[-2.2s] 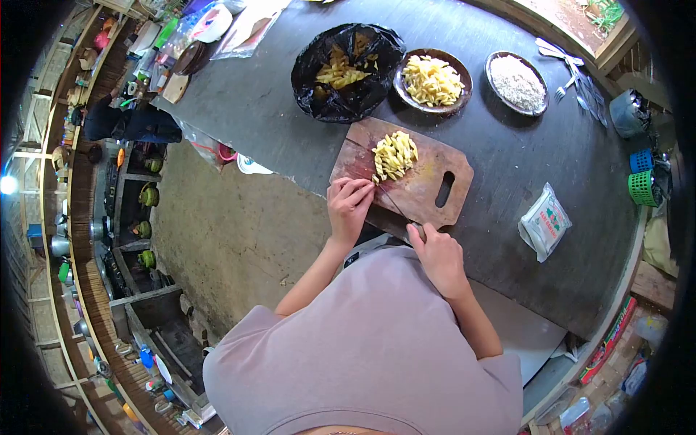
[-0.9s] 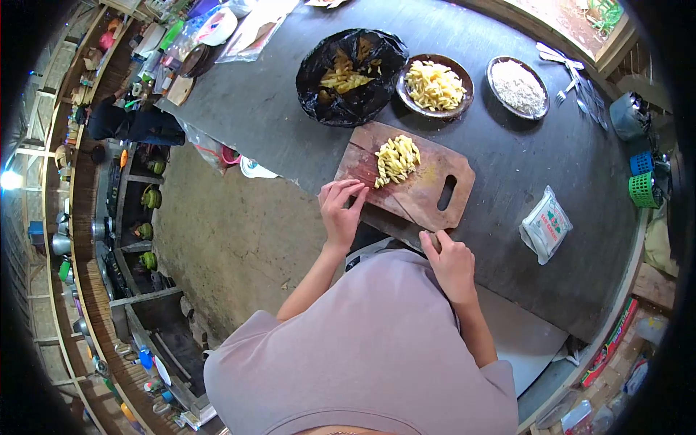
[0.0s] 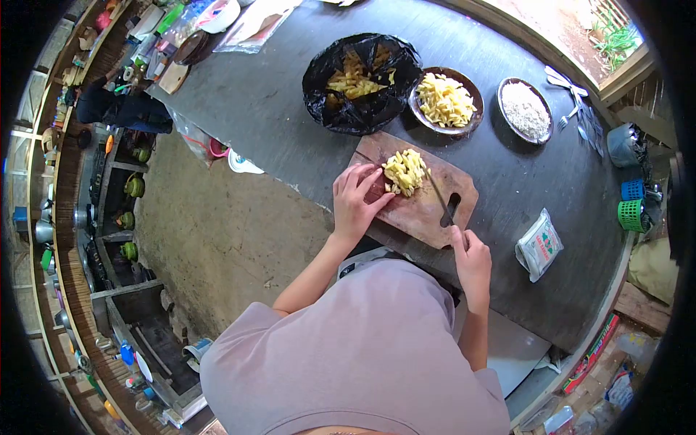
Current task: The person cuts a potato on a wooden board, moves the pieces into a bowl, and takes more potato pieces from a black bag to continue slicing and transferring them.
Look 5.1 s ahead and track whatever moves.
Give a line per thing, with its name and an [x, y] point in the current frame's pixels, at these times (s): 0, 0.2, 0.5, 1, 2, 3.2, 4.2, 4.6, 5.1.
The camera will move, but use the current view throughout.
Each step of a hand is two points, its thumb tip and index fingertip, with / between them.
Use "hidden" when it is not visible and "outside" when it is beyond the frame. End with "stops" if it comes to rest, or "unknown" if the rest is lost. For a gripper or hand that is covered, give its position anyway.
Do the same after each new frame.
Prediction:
kitchen knife: [443, 202] [447, 196] [446, 198] [453, 174] [404, 227] [387, 220] [395, 230] [392, 230] [388, 221]
left hand: [389, 193]/[379, 168] [386, 183]/[375, 159] [354, 122]/[352, 118] [334, 75]/[331, 72] [374, 204]/[372, 191] stops
right hand: [453, 226]/[459, 247] [458, 220]/[465, 240] [456, 209]/[462, 227] [465, 199]/[467, 214] [409, 247]/[413, 229] [391, 244]/[392, 219] [399, 254]/[399, 230] [397, 255]/[397, 231] [392, 244]/[392, 220]

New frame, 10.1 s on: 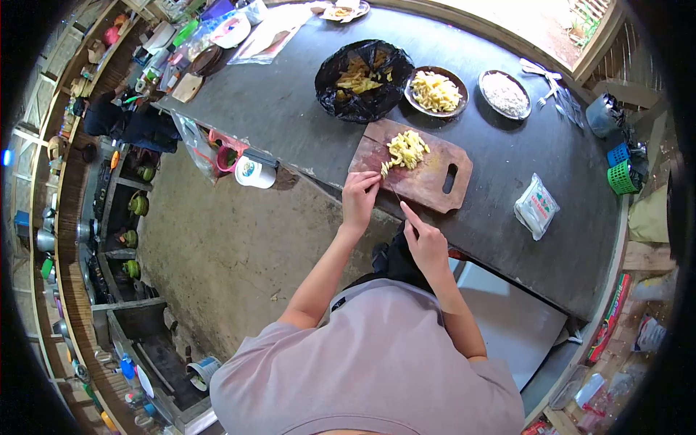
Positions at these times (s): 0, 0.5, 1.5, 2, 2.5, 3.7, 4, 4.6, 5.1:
kitchen knife: [398, 198] [398, 201] [402, 210] [403, 194] [436, 172] [440, 138] [444, 138] [421, 171] [409, 190]
small potato piece: [383, 173] [384, 172] [383, 174] [389, 166] [399, 160] hidden hidden hidden hidden
small potato piece: hidden hidden hidden hidden hidden hidden [339, 78] [391, 159] [386, 168]
left hand: [377, 179]/[378, 172] [378, 179]/[379, 172] [377, 179]/[376, 172] [359, 185]/[356, 174] [401, 169]/[394, 153] [337, 83]/[335, 81] [337, 78]/[338, 79] [384, 160]/[383, 153] [380, 175]/[381, 162]
right hand: [406, 221]/[403, 199] [406, 223]/[402, 201] [412, 242]/[409, 221] [415, 225]/[412, 205] [442, 201]/[441, 180] [452, 167]/[449, 147] [455, 168]/[453, 147] [431, 191]/[426, 171] [417, 215]/[414, 195]

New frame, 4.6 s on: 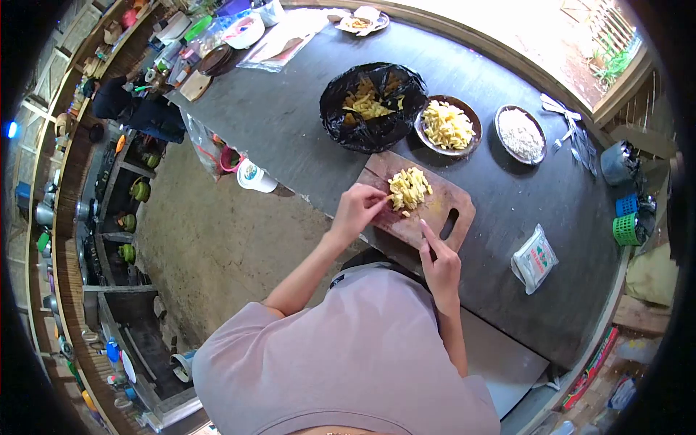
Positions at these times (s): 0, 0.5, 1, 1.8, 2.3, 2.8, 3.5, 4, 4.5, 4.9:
kitchen knife: [420, 216] [404, 235] [396, 242] [399, 241] [396, 238] [393, 237] [396, 246] [403, 242] [407, 232] [429, 214]
left hand: [383, 199]/[383, 190] [377, 213]/[379, 201] [380, 214]/[380, 203] [382, 213]/[384, 205] [382, 213]/[384, 206] [382, 211]/[384, 205] [382, 211]/[381, 207] [381, 210]/[379, 205] [388, 208]/[386, 203] [364, 130]/[363, 122]
right hand: [426, 239]/[425, 218] [409, 262]/[409, 241] [402, 271]/[401, 250] [405, 265]/[403, 244] [402, 266]/[402, 244] [397, 267]/[399, 245] [401, 279]/[403, 258] [409, 268]/[410, 249] [410, 263]/[412, 243] [431, 247]/[435, 227]

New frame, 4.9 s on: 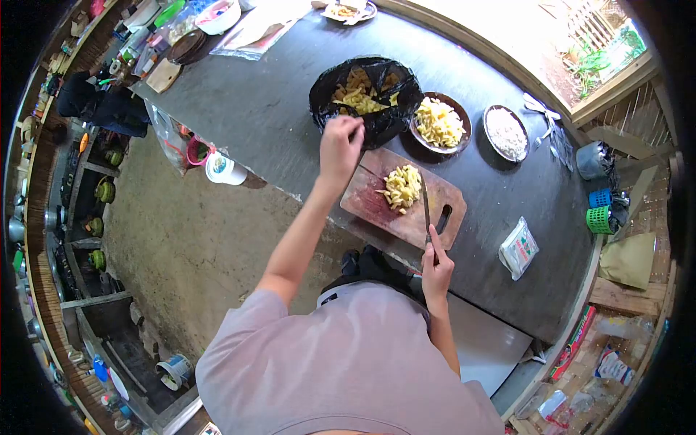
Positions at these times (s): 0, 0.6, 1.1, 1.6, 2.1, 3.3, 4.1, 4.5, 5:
kitchen knife: [426, 211] [446, 184] [448, 184] [393, 214] [392, 227] [389, 239] stops
small potato piece: hidden hidden [347, 94] [365, 198] [370, 206] [378, 204] stops
left hand: [362, 127]/[361, 119] [341, 93]/[343, 92] [348, 94]/[350, 87] [357, 202]/[369, 194] [367, 215]/[367, 198] [374, 212]/[377, 202] stops
right hand: [430, 243]/[432, 224] [447, 222]/[450, 203] [447, 217]/[450, 199] [404, 243]/[403, 224] [399, 256]/[400, 237] [390, 264]/[392, 243] stops

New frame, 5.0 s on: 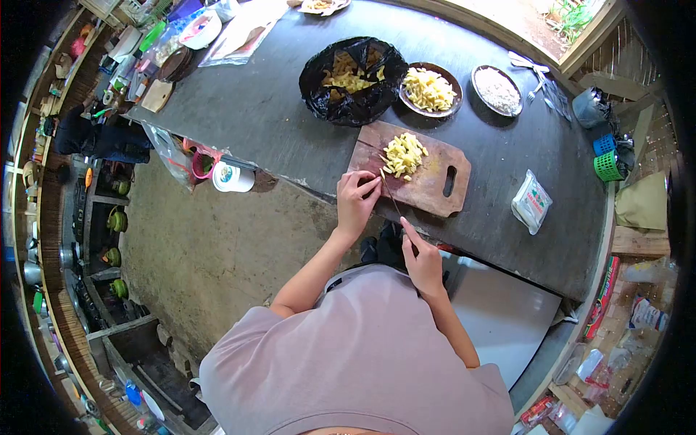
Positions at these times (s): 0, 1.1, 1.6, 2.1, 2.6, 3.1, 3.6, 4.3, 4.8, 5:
kitchen knife: [397, 209] [428, 192] [445, 163] [444, 146] [401, 194] [412, 193] [419, 191] [407, 197] stops
small potato piece: hidden hidden hidden hidden hidden hidden [330, 82] [383, 171] [390, 168] [387, 165]
left hand: [378, 183]/[378, 176] [384, 177]/[382, 172] [367, 115]/[362, 109] [318, 83]/[318, 79] [318, 84]/[317, 75] [328, 87]/[325, 81] [329, 86]/[327, 80] [375, 176]/[372, 161] [385, 174]/[385, 164] [385, 177]/[383, 163]
right hand: [405, 235]/[403, 215] [433, 217]/[434, 197] [450, 192]/[452, 172] [449, 172]/[451, 151] [422, 210]/[411, 195] [424, 212]/[419, 195] [425, 215]/[424, 195] [414, 223]/[413, 203] stops

